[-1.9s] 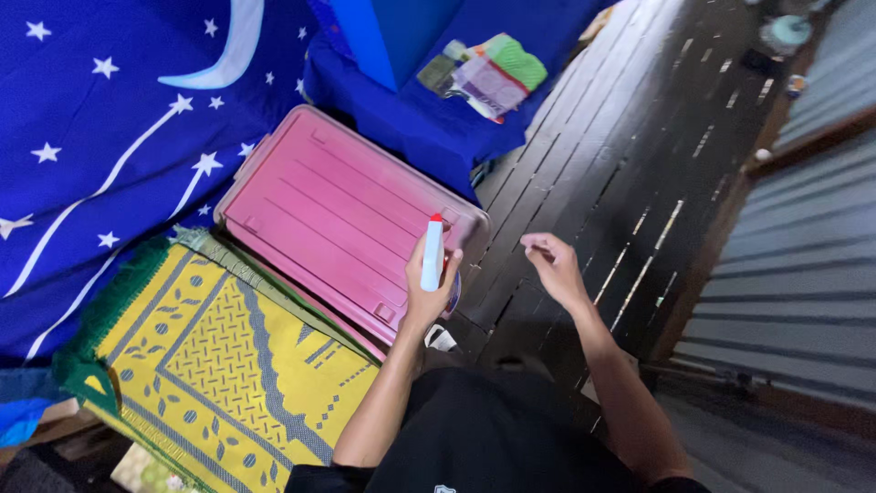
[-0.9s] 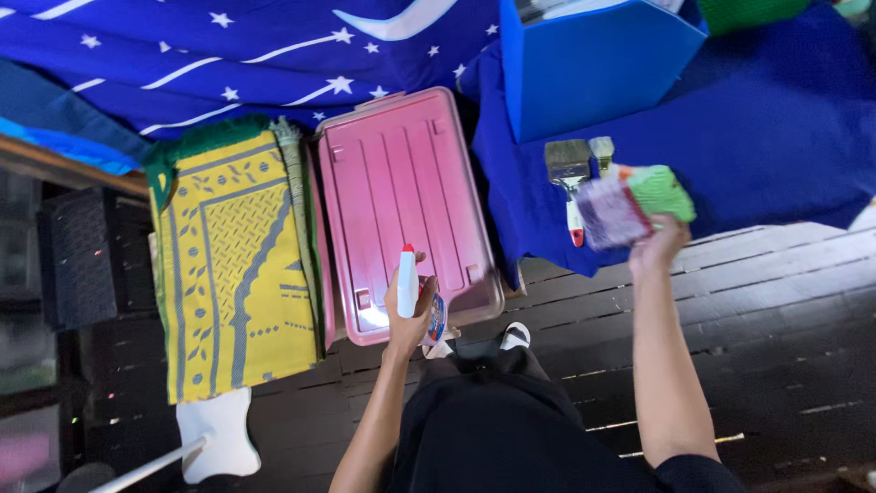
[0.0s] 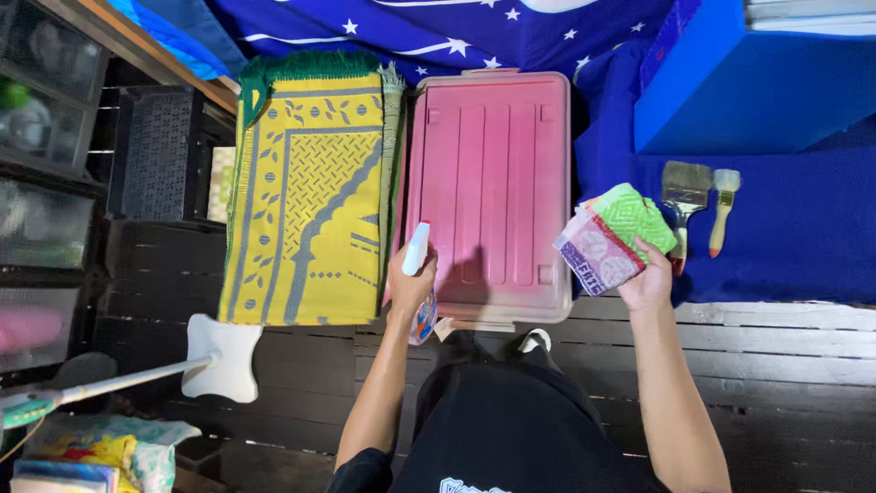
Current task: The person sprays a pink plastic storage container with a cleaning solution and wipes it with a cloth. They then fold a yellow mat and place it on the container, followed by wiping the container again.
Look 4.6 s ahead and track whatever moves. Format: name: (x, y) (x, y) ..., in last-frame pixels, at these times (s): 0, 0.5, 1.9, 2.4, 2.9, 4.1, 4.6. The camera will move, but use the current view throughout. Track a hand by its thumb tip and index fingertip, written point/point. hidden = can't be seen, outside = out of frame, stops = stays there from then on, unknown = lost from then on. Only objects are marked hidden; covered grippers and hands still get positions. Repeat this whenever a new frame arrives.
clear spray bottle with white trigger and red nozzle: (420, 285) (419, 271) (398, 289) (401, 245) (433, 245) (704, 243) (739, 250)
folded green, pink and purple cloth: (613, 238) (585, 251) (587, 246) (587, 243) (546, 221) (768, 344) (802, 353)
left hand: (436, 255)/(434, 250) (445, 252)/(442, 241) (413, 252)/(408, 253) (411, 205)/(406, 204) (456, 231)/(458, 220) (786, 243)/(791, 200) (800, 293)/(832, 255)
right hand: (639, 239)/(635, 219) (632, 268)/(627, 250) (614, 239)/(601, 225) (619, 241)/(605, 227) (582, 227)/(572, 215) (778, 370)/(772, 342) (796, 369)/(785, 341)

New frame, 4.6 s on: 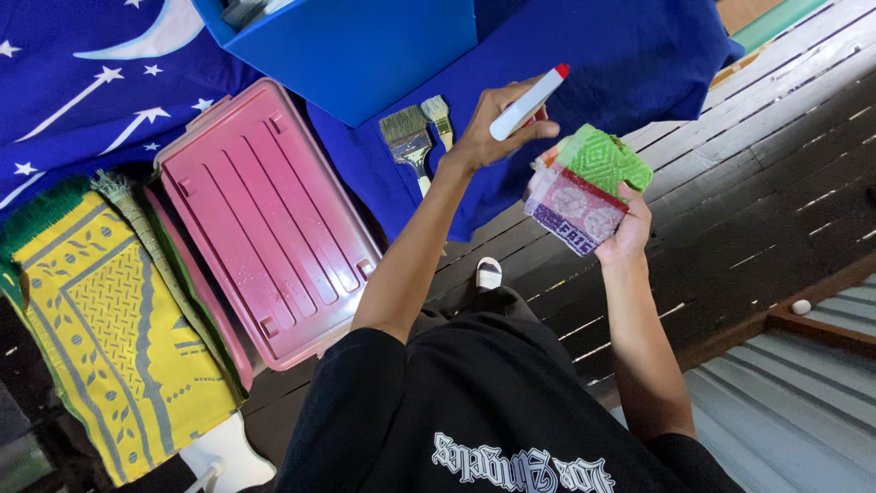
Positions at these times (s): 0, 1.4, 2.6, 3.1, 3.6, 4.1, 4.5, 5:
clear spray bottle with white trigger and red nozzle: (513, 120) (547, 86) stops
folded green, pink and purple cloth: (587, 189) (372, 244) (380, 273) (395, 259) (393, 228) (395, 202) (414, 244) (393, 213)
left hand: (559, 136)/(559, 84) (321, 342)/(314, 328) (233, 352)/(223, 339) (233, 343)/(224, 330) (244, 330)/(236, 315) (238, 326)/(230, 312) (225, 329)/(216, 317) (223, 326)/(213, 314)
right hand: (623, 185)/(608, 162) (384, 286)/(362, 251) (399, 307)/(373, 284) (407, 297)/(389, 267) (406, 265)/(392, 230) (403, 235)/(395, 202) (420, 279)/(403, 247) (410, 254)/(389, 222)

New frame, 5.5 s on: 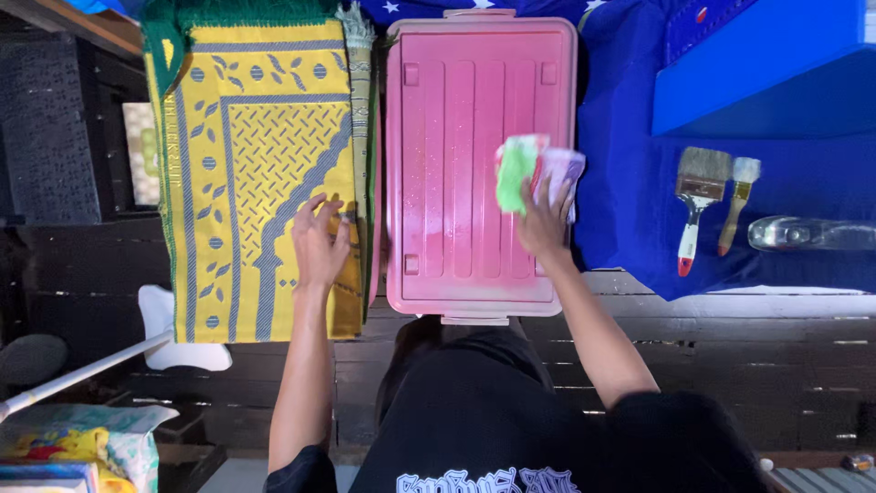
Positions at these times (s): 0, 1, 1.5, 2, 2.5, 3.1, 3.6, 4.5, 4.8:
folded green, pink and purple cloth: (538, 175) (470, 196) (441, 216) (440, 250) (435, 237) (478, 278) (454, 266) (471, 228) (468, 199)
left hand: (342, 221)/(339, 206) (329, 235)/(323, 218) (320, 241)/(314, 224) (325, 244)/(322, 225) (327, 246)/(325, 228) (341, 242)/(342, 226) (347, 244)/(344, 229) (357, 256)/(352, 237) (330, 235)/(328, 216)
right hand: (519, 216)/(526, 179) (461, 241)/(455, 202) (436, 262)/(425, 225) (437, 289)/(423, 254) (428, 284)/(420, 247) (485, 312)/(475, 282) (448, 314)/(444, 276) (473, 271)/(451, 236) (448, 233)/(468, 180)

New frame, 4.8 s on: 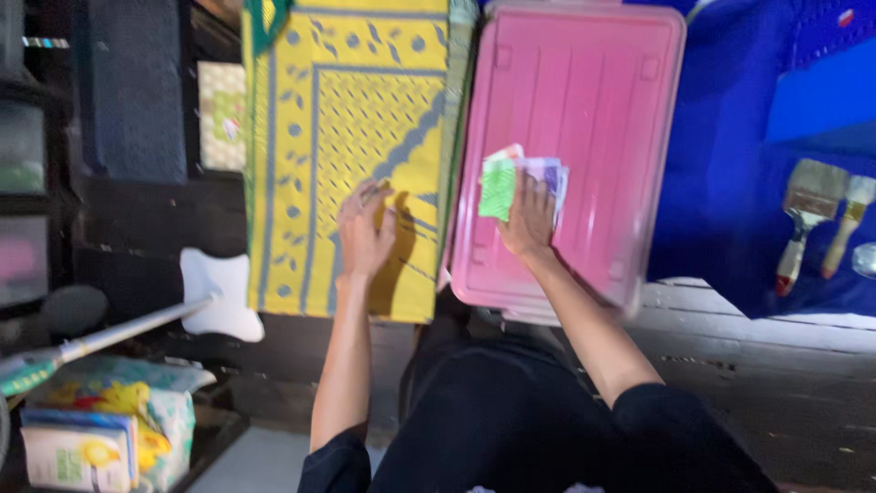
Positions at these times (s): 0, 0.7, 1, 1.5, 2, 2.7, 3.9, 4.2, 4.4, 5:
folded green, pink and purple cloth: (521, 188) (518, 157) (504, 204) (516, 109) (541, 163) (553, 181) (599, 134) (619, 106) (631, 43) (614, 215)
left hand: (389, 210)/(388, 191) (374, 188)/(379, 171) (381, 182)/(384, 164) (391, 183)/(395, 166) (403, 177)/(407, 156) (425, 169)/(430, 148) (439, 147)/(441, 126) (442, 144)/(443, 124) (440, 142)/(442, 124) (444, 139)/(447, 117)
right hand: (496, 221)/(524, 169) (487, 188)/(498, 148) (482, 245)/(487, 199) (485, 147)/(496, 106) (525, 208)/(533, 163) (535, 223)/(545, 179) (572, 178)/(596, 133) (588, 151)/(617, 104) (596, 86)/(630, 36) (593, 254)/(624, 210)

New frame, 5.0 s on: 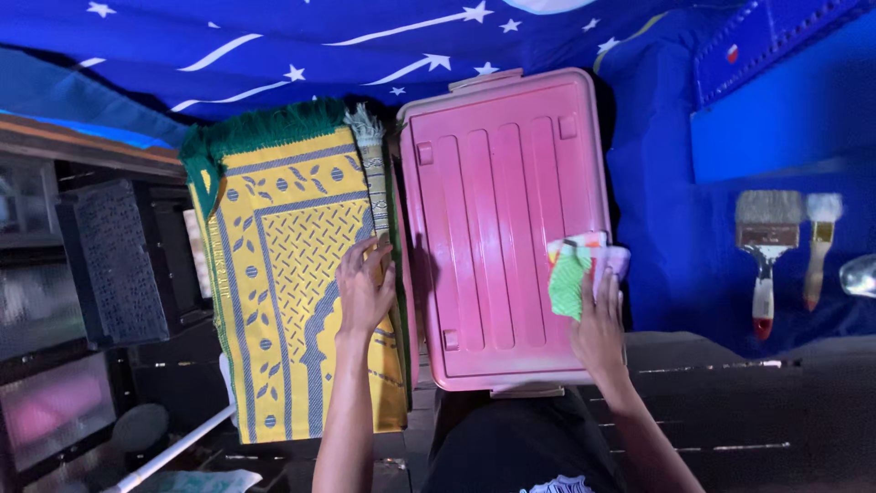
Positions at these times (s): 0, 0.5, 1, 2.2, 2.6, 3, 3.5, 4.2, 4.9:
folded green, pink and purple cloth: (584, 273) (547, 149) (471, 123) (461, 349) (583, 350) (527, 352) (582, 306) (553, 172) (525, 132)
left hand: (391, 267)/(387, 248) (395, 258)/(393, 241) (388, 269)/(384, 251) (383, 360)/(381, 342) (387, 378)/(386, 360) (397, 383)/(397, 364) (402, 365)/(402, 347) (430, 288)/(425, 270) (419, 278)/(412, 260)
right hand: (578, 314)/(591, 269) (543, 192)/(551, 144) (455, 149)/(452, 113) (466, 382)/(442, 356) (567, 377)/(571, 345) (523, 386)/(521, 353) (562, 334)/(575, 299) (541, 214)/(545, 167) (516, 168)/(523, 123)

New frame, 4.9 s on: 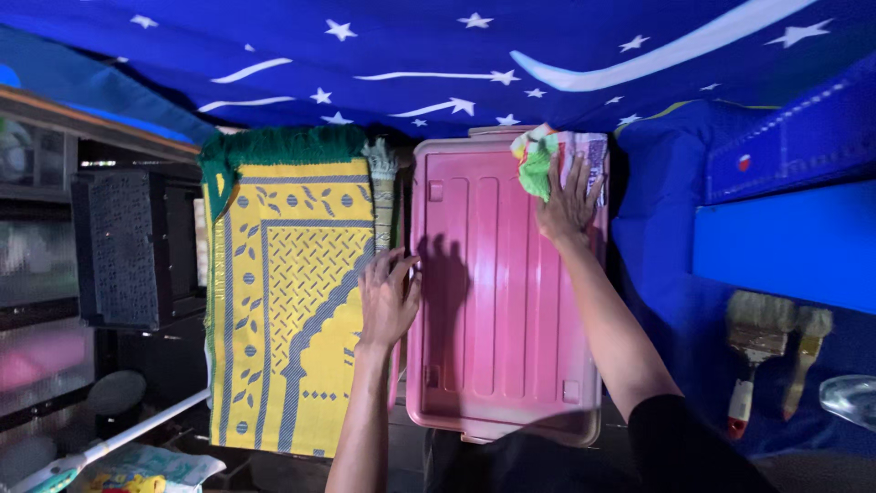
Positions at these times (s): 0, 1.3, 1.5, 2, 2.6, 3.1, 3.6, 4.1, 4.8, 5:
folded green, pink and purple cloth: (558, 163) (472, 374) (480, 328) (468, 362) (480, 230) (494, 253) (527, 282) (524, 266) (517, 269) (498, 268)
left hand: (416, 277)/(414, 258) (351, 356)/(350, 337) (344, 368)/(347, 349) (349, 368)/(352, 349) (359, 342)/(359, 324) (376, 327)/(376, 309) (392, 316)/(394, 298) (384, 316)/(385, 299) (364, 326)/(367, 309) (358, 331)/(360, 313)
right hand: (541, 195)/(558, 153) (471, 415)/(461, 375) (471, 362)/(470, 326) (457, 400)/(456, 360) (467, 266)/(471, 229) (485, 290)/(484, 255) (491, 306)/(528, 263) (485, 301)/(504, 254) (479, 285)/(500, 251) (459, 283)/(476, 250)

